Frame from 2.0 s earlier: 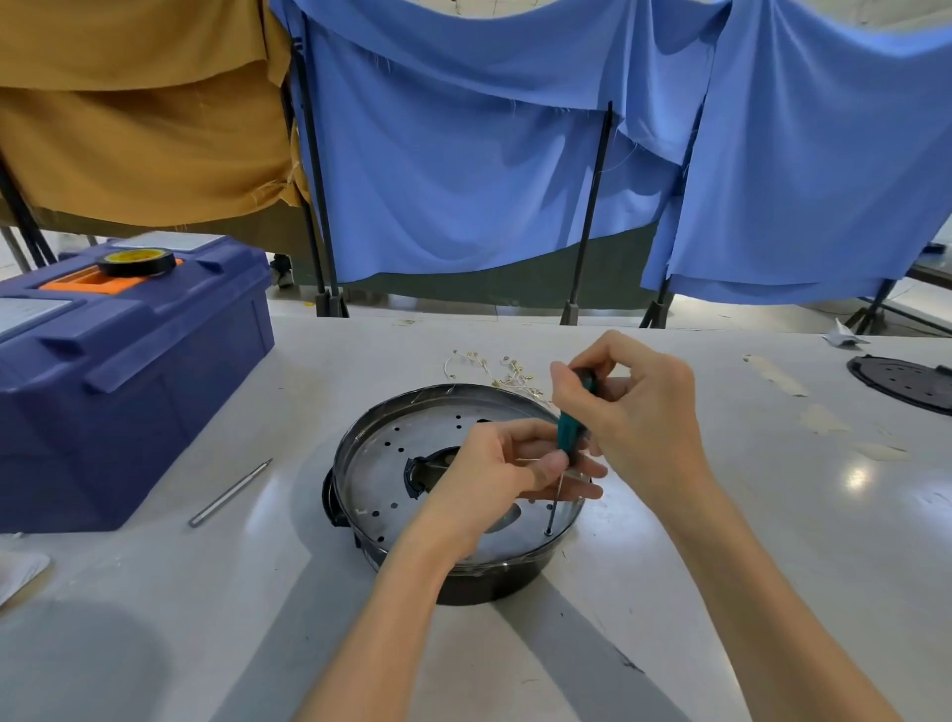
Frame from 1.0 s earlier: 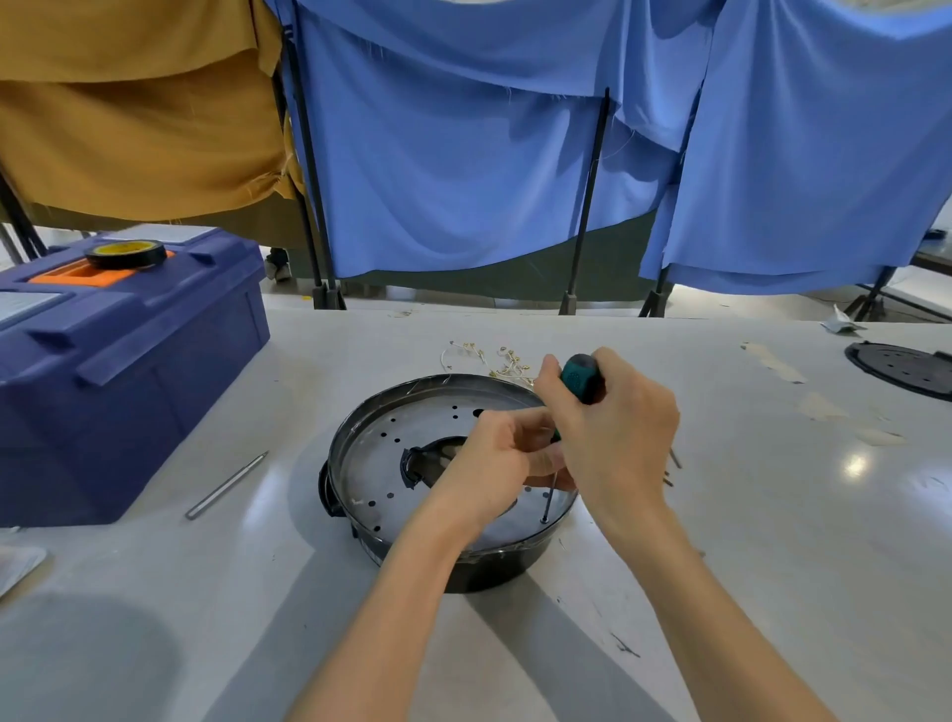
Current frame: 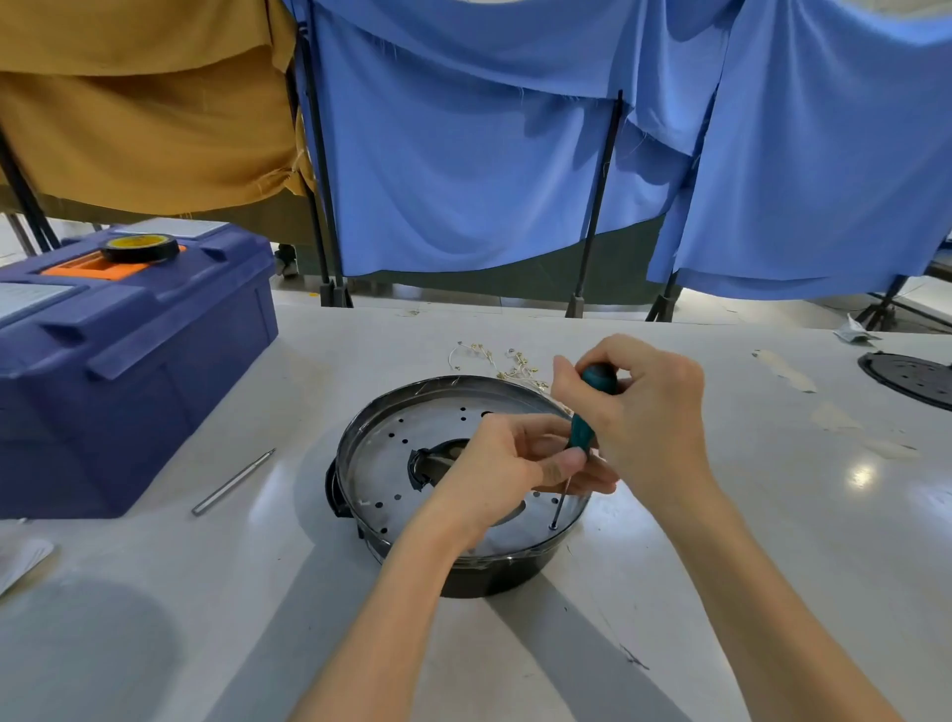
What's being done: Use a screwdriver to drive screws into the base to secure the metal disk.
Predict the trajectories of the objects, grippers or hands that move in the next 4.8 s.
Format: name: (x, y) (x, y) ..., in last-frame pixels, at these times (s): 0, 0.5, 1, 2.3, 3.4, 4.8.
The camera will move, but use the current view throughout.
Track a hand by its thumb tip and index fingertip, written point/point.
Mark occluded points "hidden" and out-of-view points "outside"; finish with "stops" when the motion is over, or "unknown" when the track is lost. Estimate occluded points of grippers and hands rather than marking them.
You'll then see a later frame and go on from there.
teal-handled screwdriver: (580, 438) (586, 443) (664, 518) (642, 515) (662, 501) (583, 440)
left hand: (584, 457)/(599, 447) (569, 469)/(586, 445) (544, 503)/(510, 483) (523, 478)/(486, 483) (571, 509)/(547, 498) (556, 530)/(560, 516)
right hand: (557, 359)/(576, 385) (571, 339)/(598, 400) (614, 421)/(628, 475) (576, 414)/(593, 475) (598, 395)/(603, 428) (602, 355)/(562, 388)

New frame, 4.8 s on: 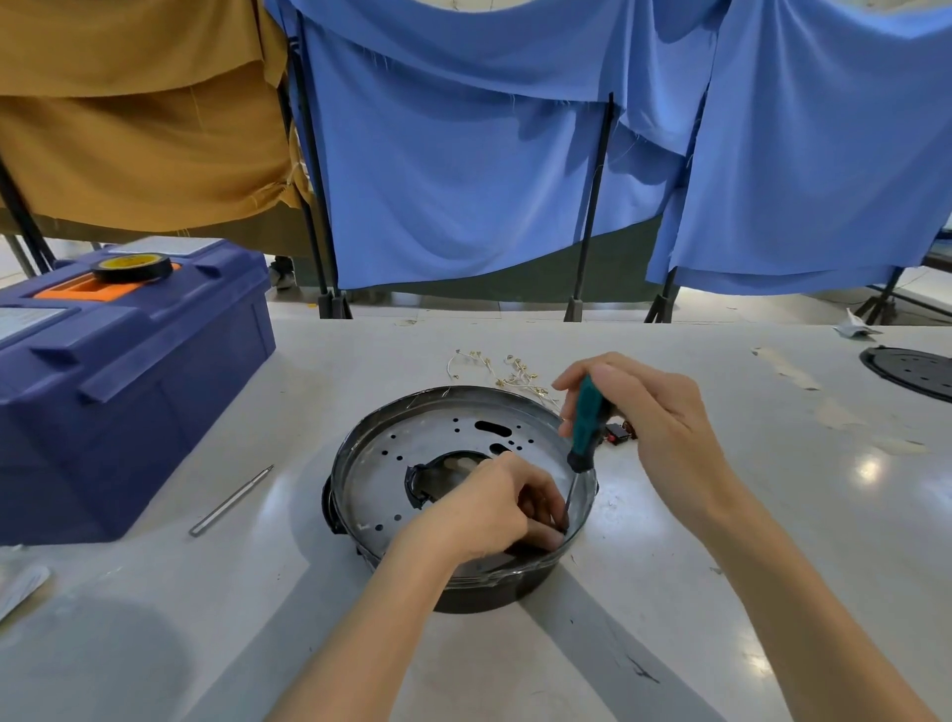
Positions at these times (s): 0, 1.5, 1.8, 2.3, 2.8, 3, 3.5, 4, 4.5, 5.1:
teal-handled screwdriver: (582, 451) (583, 452) (560, 447) (583, 454) (578, 454) (572, 450) (571, 456) (574, 455) (583, 454) (567, 445)
left hand: (559, 542)/(562, 527) (588, 510)/(573, 515) (569, 515)/(563, 525) (571, 515)/(563, 520) (577, 507)/(559, 511) (565, 506)/(554, 511) (573, 506)/(556, 509) (583, 493)/(565, 498) (583, 499)/(568, 501) (582, 446)/(577, 442)
right hand: (598, 364)/(559, 398) (562, 362)/(629, 409) (541, 389)/(545, 377) (539, 369)/(626, 417) (535, 360)/(611, 408) (538, 371)/(568, 384) (517, 371)/(604, 410) (533, 355)/(607, 407) (554, 385)/(596, 405) (504, 368)/(584, 397)

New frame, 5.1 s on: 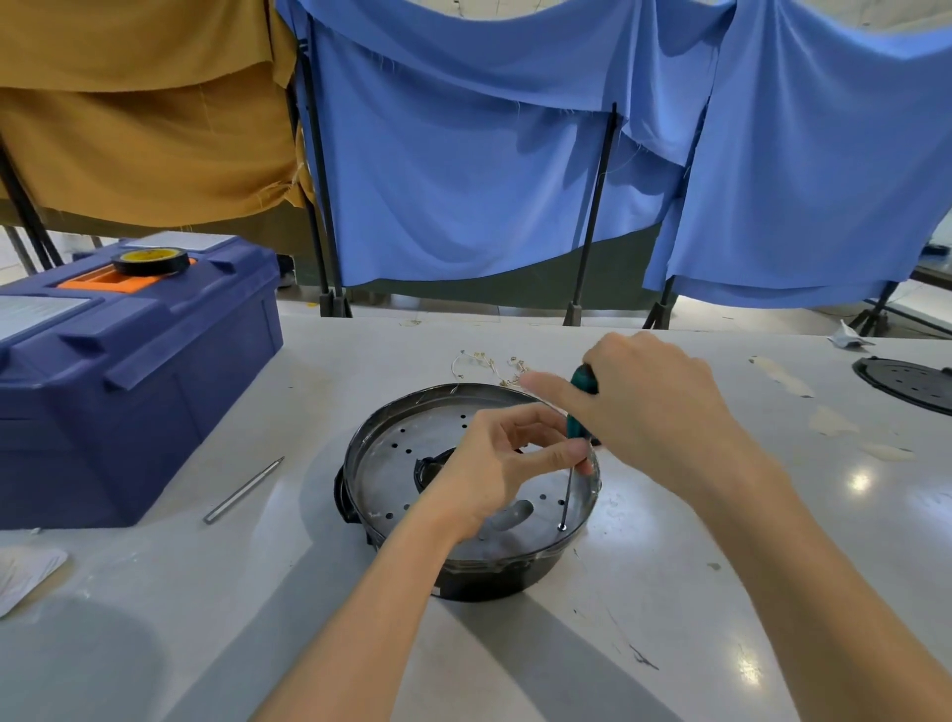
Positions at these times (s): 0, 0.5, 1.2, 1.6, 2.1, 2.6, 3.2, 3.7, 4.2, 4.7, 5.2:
teal-handled screwdriver: (576, 439) (578, 441) (577, 440) (576, 440) (584, 439) (598, 431) (656, 446) (650, 503) (614, 447) (602, 451) (606, 450)
round black base with perforated metal disk: (469, 490) (469, 490) (469, 490) (469, 490) (469, 490) (469, 490) (472, 485) (474, 487) (470, 494) (469, 516) (467, 525)
left hand: (590, 440)/(584, 437) (586, 454)/(592, 448) (593, 451)/(602, 447) (592, 448)/(601, 434) (587, 442)/(607, 449) (575, 438)/(588, 441) (538, 479)/(502, 466) (534, 482)/(498, 489) (525, 504)/(498, 497) (528, 480)/(496, 443) (524, 509)/(537, 468)
right hand: (518, 365)/(592, 394) (547, 365)/(601, 397) (526, 358)/(601, 401) (545, 386)/(586, 396) (555, 379)/(587, 392) (597, 345)/(625, 392) (602, 401)/(615, 431) (596, 454)/(586, 455) (583, 451)/(605, 449) (573, 449)/(587, 460) (571, 447)/(578, 448)

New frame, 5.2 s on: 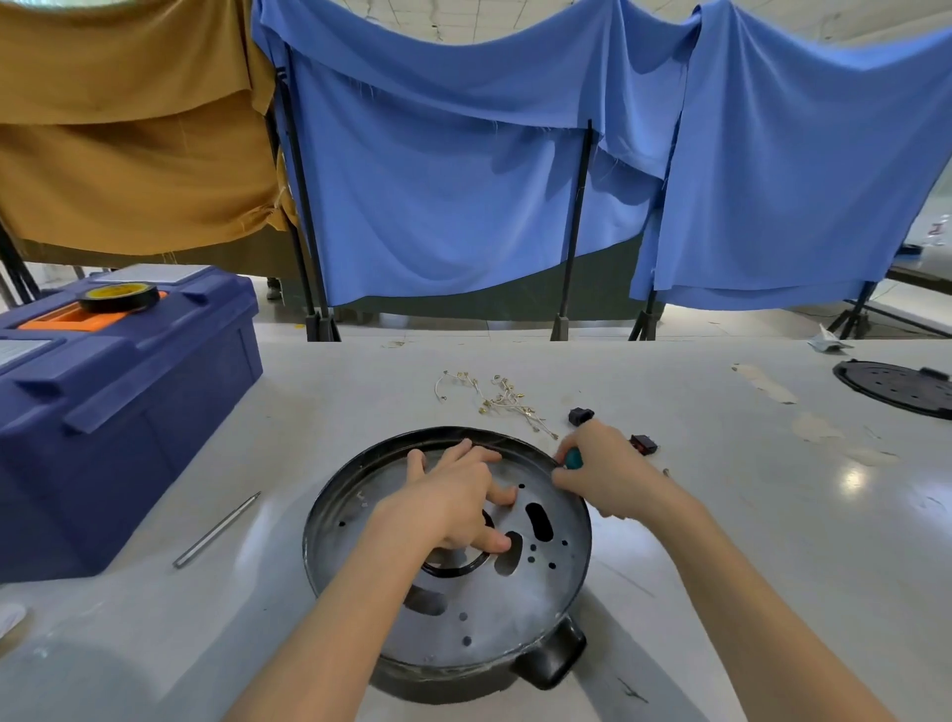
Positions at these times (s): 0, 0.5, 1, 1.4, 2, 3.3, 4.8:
teal-handled screwdriver: (588, 472) (667, 491) (669, 508) (686, 510) (616, 518) (622, 525) (620, 527)
round black base with perforated metal disk: (448, 558) (438, 539) stops
long silver screw: hidden hidden hidden (645, 496) (549, 490) (526, 559) hidden
left hand: (506, 539)/(519, 493) (524, 523)/(525, 494) (524, 521)/(527, 482) (523, 521)/(525, 480) (541, 476)/(547, 459) (510, 537)/(523, 543) (542, 521)/(538, 525)
right hand: (552, 471)/(559, 472) (618, 455)/(619, 465) (658, 496)/(653, 486) (637, 475)/(630, 473) (534, 472)/(521, 444) (544, 480)/(561, 489) (547, 484)/(570, 489)

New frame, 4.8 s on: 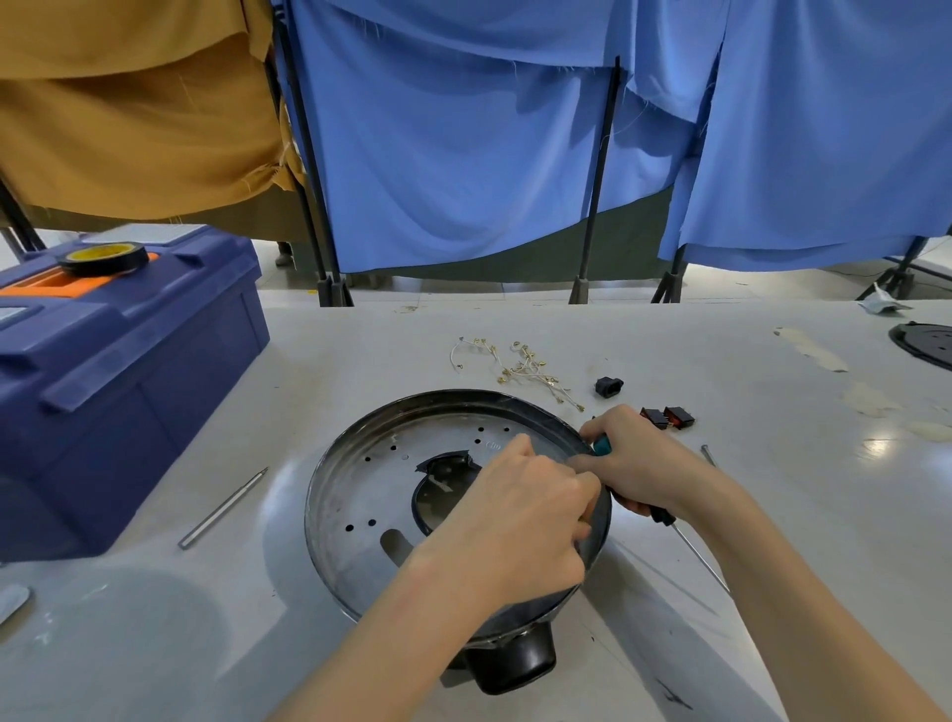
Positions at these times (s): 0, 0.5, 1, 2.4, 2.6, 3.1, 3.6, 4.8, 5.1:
teal-handled screwdriver: (659, 512) (659, 512) (660, 514) (657, 530) (659, 530) (655, 532) (707, 532) (718, 525) (668, 569)
left hand: (574, 509)/(570, 514) (566, 524)/(586, 508) (566, 528)/(592, 523) (562, 519)/(559, 526) (560, 523)/(556, 529) (571, 527)/(572, 544) (556, 524)/(583, 506) (573, 523)/(586, 515) (651, 594)/(582, 563)
right hand: (576, 463)/(603, 470) (577, 462)/(599, 469) (579, 462)/(602, 468) (570, 450)/(619, 470) (569, 448)/(617, 471) (567, 453)/(606, 475) (607, 438)/(627, 483) (671, 486)/(664, 492) (616, 513)/(600, 512)

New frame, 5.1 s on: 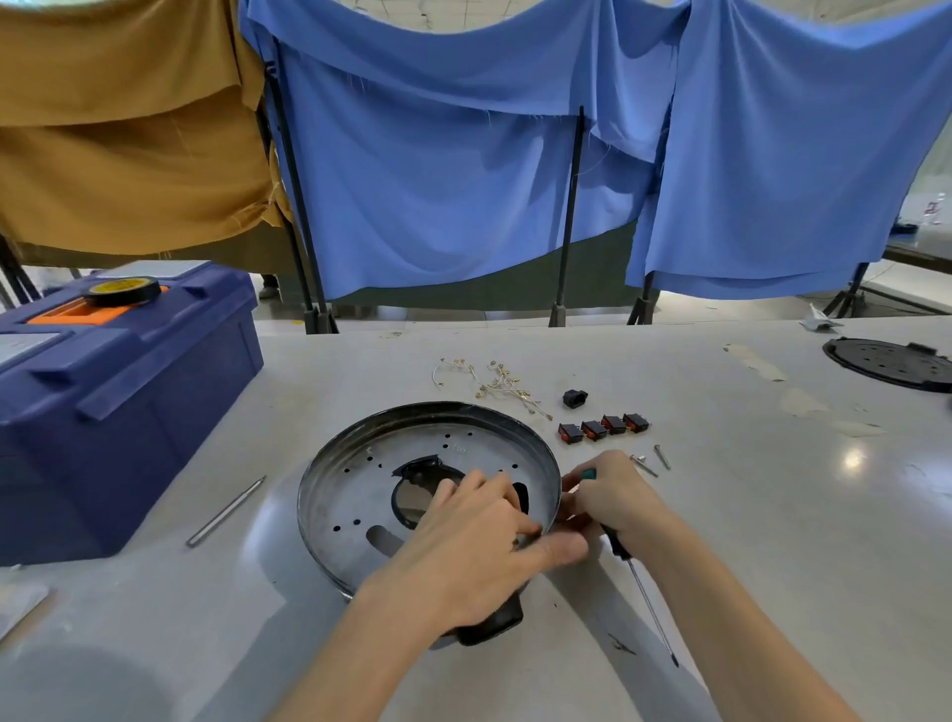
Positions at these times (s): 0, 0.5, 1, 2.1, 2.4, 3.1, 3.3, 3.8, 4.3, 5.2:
teal-handled screwdriver: (619, 546) (613, 555) (609, 557) (602, 553) (596, 549) (587, 543) (581, 545) (587, 508) (581, 493) (576, 496)
round black base with perforated metal disk: (430, 518) (430, 516) (428, 515) (427, 513) (431, 513) (420, 503) (418, 500) (409, 474) (416, 464) (409, 456)
left hand: (586, 543)/(543, 539) (545, 557)/(542, 507) (551, 545)/(529, 507) (531, 579)/(543, 509) (528, 581)/(547, 505) (511, 563)/(532, 493) (510, 556)/(531, 486) (511, 494)/(518, 445) (517, 460)/(512, 413) (489, 494)/(493, 418)
right hand: (575, 502)/(561, 501) (569, 515)/(557, 505) (559, 518)/(555, 507) (565, 515)/(555, 503) (568, 512)/(556, 501) (549, 495)/(544, 488) (549, 498)/(537, 490) (550, 455)/(546, 444) (552, 439)/(548, 426) (544, 440)/(544, 425)

